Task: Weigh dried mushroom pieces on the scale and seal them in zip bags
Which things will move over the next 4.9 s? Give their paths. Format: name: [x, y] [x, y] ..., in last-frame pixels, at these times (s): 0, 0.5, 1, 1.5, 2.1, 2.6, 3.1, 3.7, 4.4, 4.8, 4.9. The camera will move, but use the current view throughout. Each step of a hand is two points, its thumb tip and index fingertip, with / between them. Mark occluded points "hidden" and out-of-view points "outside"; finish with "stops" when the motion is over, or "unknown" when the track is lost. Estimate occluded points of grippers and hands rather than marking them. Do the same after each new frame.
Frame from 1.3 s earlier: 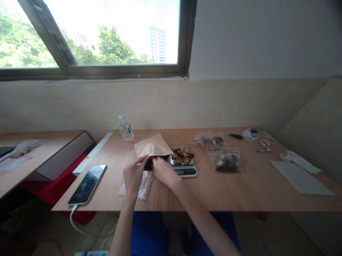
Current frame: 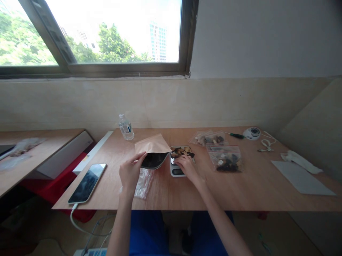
brown paper pouch with red label: [153, 149] [153, 148] [152, 147] [149, 134] stops
clear zip bag with red seal: [143, 184] [143, 184] [143, 184] [143, 184] [140, 176] [140, 174] [148, 168] [162, 170] [152, 166] stops
left hand: [145, 156]/[145, 153] [144, 154]/[145, 152] [143, 149]/[142, 147] [141, 128]/[131, 121] [152, 173]/[150, 170] [146, 175]/[148, 175] [150, 172]/[150, 168] [160, 172]/[160, 164] [150, 162]/[150, 166] [152, 164]/[152, 167] [151, 164]/[151, 168]
right hand: [177, 162]/[173, 163] [175, 150]/[171, 150] [180, 143]/[175, 144] [210, 163]/[197, 163] [201, 167]/[195, 168] [194, 155]/[195, 155] [207, 172]/[208, 174] [169, 174]/[169, 177] [201, 161]/[198, 159] [205, 174]/[204, 172] [205, 173]/[204, 169]

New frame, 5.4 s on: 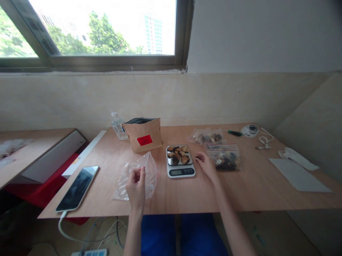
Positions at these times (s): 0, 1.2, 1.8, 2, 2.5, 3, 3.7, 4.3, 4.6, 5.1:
dark dried mushroom piece: [200, 158] [190, 149] hidden hidden hidden hidden hidden hidden hidden hidden
right hand: [197, 158]/[195, 154] [193, 148]/[189, 148] [190, 150]/[189, 149] [194, 151]/[191, 150] [195, 156]/[193, 156] [193, 157]/[191, 154] [198, 153]/[196, 154] [192, 154]/[187, 154] [202, 163]/[195, 160] [203, 171]/[198, 169]

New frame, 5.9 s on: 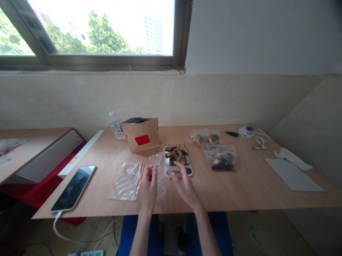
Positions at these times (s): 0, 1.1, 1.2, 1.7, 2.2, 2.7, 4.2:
clear zip bag with red seal: [159, 175] [153, 177] [152, 177] [149, 177] [149, 177] [149, 176] [157, 169]
curved brown dried mushroom piece: hidden hidden hidden [179, 146] [205, 165] hidden hidden
left hand: [156, 168]/[157, 168] [149, 169]/[150, 168] [148, 169]/[149, 168] [145, 169]/[147, 168] [145, 168]/[147, 167] [144, 168]/[146, 168] [151, 160]/[154, 159]
right hand: [174, 174]/[174, 163] [179, 150]/[176, 150] [175, 150]/[174, 151] [178, 143]/[178, 146] [201, 161]/[202, 164] [198, 166]/[195, 166] [187, 156]/[188, 153]

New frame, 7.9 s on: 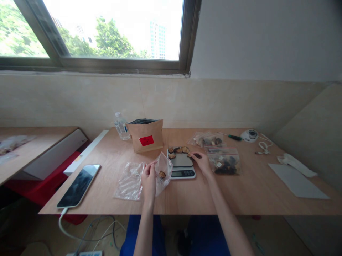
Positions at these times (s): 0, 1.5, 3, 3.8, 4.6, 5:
clear zip bag with red seal: [162, 172] [166, 168] [165, 170] [164, 171] [164, 169] [168, 164]
pile of dried mushroom pieces: [177, 151] [175, 152] [165, 166] [164, 168] [165, 166] [169, 163]
left hand: [154, 165]/[157, 162] [157, 162]/[160, 158] [157, 164]/[159, 160] [155, 164]/[156, 161] [156, 164]/[155, 160] [163, 164]/[163, 158]
right hand: [191, 154]/[191, 154] [173, 155]/[174, 150] [186, 152]/[185, 150] [170, 153]/[168, 150] [173, 160]/[173, 152] [178, 169]/[174, 163]

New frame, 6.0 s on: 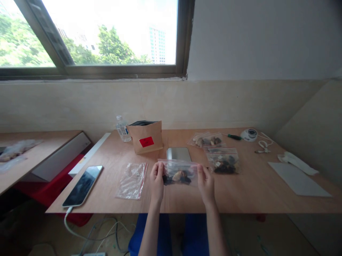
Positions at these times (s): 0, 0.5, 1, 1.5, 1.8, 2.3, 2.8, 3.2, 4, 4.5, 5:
left hand: [162, 164]/[165, 170] [164, 163]/[165, 164] [163, 166]/[165, 167] [164, 167]/[164, 168] [169, 169]/[170, 171] [166, 168]/[165, 164] [168, 171]/[169, 170] [168, 171]/[168, 171] [170, 171]/[170, 171] [171, 172]/[171, 172] [173, 173]/[173, 173]
right hand: [199, 167]/[192, 170] [198, 168]/[194, 167] [204, 168]/[200, 166] [203, 168]/[200, 168] [203, 168]/[200, 168] [198, 171]/[198, 170] [199, 169]/[198, 168] [198, 170]/[197, 169] [194, 171]/[191, 168] [196, 171]/[195, 173] [191, 171]/[189, 170]

